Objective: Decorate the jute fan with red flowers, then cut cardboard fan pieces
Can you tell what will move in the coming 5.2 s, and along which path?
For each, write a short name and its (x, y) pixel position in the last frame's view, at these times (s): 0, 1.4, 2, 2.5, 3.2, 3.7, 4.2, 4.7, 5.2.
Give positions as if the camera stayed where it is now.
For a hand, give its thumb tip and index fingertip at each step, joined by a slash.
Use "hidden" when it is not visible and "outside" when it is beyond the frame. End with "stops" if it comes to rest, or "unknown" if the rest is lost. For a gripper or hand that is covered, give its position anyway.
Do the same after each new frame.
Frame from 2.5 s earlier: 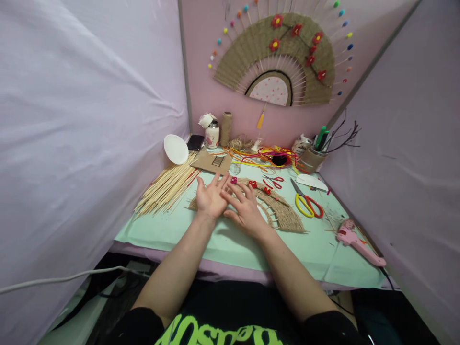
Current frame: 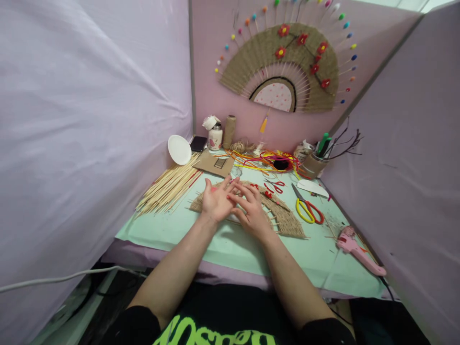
small plastic bag of red beads: hidden hidden hidden hidden hidden hidden (214, 192) (216, 193) (223, 188)
left hand: (209, 177)/(233, 175) (211, 179)/(222, 178) (211, 180)/(221, 180) (213, 180)/(222, 181) (213, 180)/(221, 181) (211, 179)/(220, 180) (218, 196)/(213, 187) (218, 197)/(215, 184) (222, 190)/(222, 180)
right hand: (229, 211)/(225, 195) (265, 170)/(261, 170) (244, 183)/(242, 185) (244, 184)/(242, 186) (249, 181)/(246, 180) (233, 200)/(231, 205) (222, 209)/(222, 212) (224, 209)/(222, 212) (244, 190)/(240, 187)

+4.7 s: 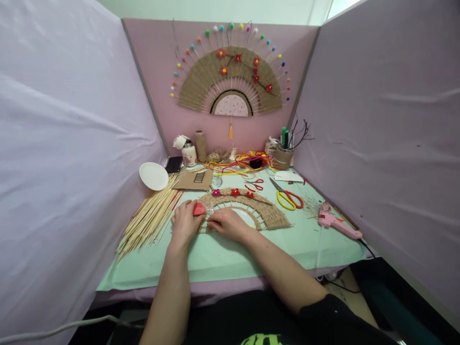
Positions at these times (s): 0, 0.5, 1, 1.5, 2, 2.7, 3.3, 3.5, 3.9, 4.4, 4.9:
small plastic bag of red beads: (201, 209) (203, 204) (205, 205) (209, 209) (210, 209) (210, 209) (211, 210) (210, 209) (208, 209) (202, 211) hidden
left hand: (203, 213)/(198, 201) (204, 206)/(202, 196) (208, 208)/(207, 196) (209, 210)/(211, 199) (213, 212)/(213, 200) (216, 212)/(215, 202) (213, 211)/(213, 203) (212, 211)/(213, 202) (210, 208)/(209, 200) (214, 208)/(206, 197) (208, 206)/(209, 204)
right hand: (210, 224)/(209, 227) (223, 200)/(218, 198) (221, 203)/(216, 204) (220, 211)/(212, 209) (216, 213)/(212, 209) (216, 213)/(213, 213) (215, 213)/(216, 216) (215, 212)/(216, 214) (218, 206)/(221, 209) (224, 198)/(219, 200) (219, 202)/(213, 206)

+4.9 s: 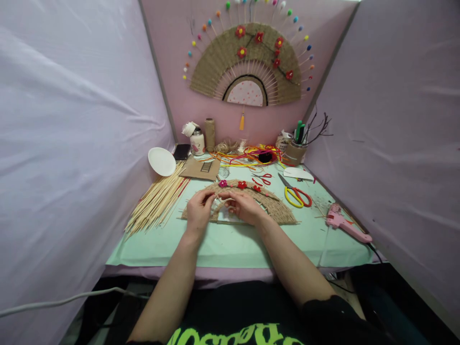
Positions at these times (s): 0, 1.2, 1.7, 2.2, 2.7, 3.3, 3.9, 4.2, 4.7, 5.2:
left hand: (215, 195)/(216, 193) (209, 190)/(211, 194) (222, 186)/(221, 177) (214, 183)/(222, 176) (202, 179)/(223, 174) (201, 178)/(223, 174) (196, 180)/(219, 174) (196, 180)/(220, 175) (205, 184)/(223, 178) (200, 182)/(224, 176)
right hand: (227, 192)/(220, 196) (223, 197)/(218, 200) (240, 183)/(236, 185) (237, 187)/(231, 188) (219, 204)/(214, 192) (222, 200)/(217, 188) (221, 201)/(216, 191) (221, 201)/(215, 193) (224, 199)/(217, 189) (221, 203)/(215, 195)

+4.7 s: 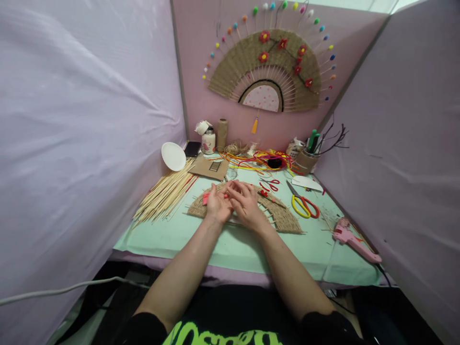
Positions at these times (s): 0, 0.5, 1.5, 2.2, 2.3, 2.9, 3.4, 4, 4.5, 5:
right hand: (231, 199)/(225, 189) (229, 202)/(223, 194) (228, 201)/(223, 193) (235, 195)/(231, 192) (234, 196)/(230, 194) (262, 184)/(259, 184) (258, 187)/(256, 189) stops

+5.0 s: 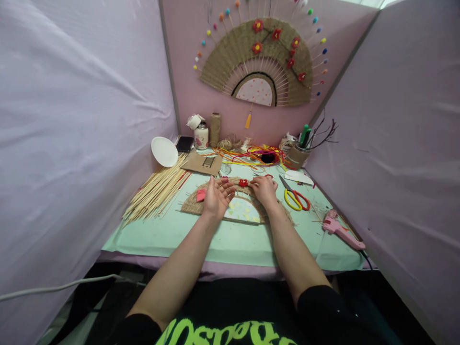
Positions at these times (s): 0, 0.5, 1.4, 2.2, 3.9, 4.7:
small plastic bag of red beads: (201, 195) (201, 195) (220, 182) (227, 196) hidden hidden
left hand: (212, 175)/(226, 179) (211, 169)/(208, 168) (226, 189)/(219, 176) (225, 188)/(224, 188) (208, 174)/(213, 180) (223, 186)/(225, 188)
right hand: (253, 183)/(250, 183) (276, 170)/(272, 169) (234, 188)/(232, 186) (234, 190)/(234, 195) unknown

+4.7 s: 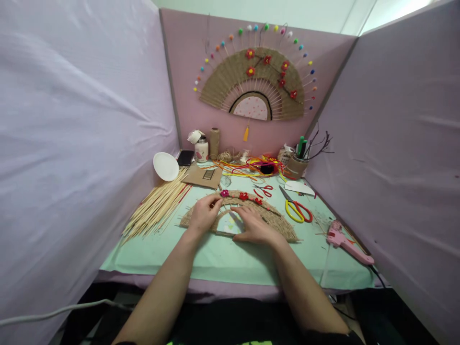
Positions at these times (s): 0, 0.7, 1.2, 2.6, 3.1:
jute fan with red flowers: (239, 212) (252, 177) (235, 179) (224, 172) (224, 173)
left hand: (222, 200)/(224, 202) (221, 199)/(220, 199) (228, 205)/(226, 196) (215, 197)/(217, 193) (215, 194)/(219, 192)
right hand: (235, 239)/(230, 210) (244, 202)/(245, 178) (232, 207)/(229, 186) (232, 198)/(234, 197) (231, 198)/(233, 197)

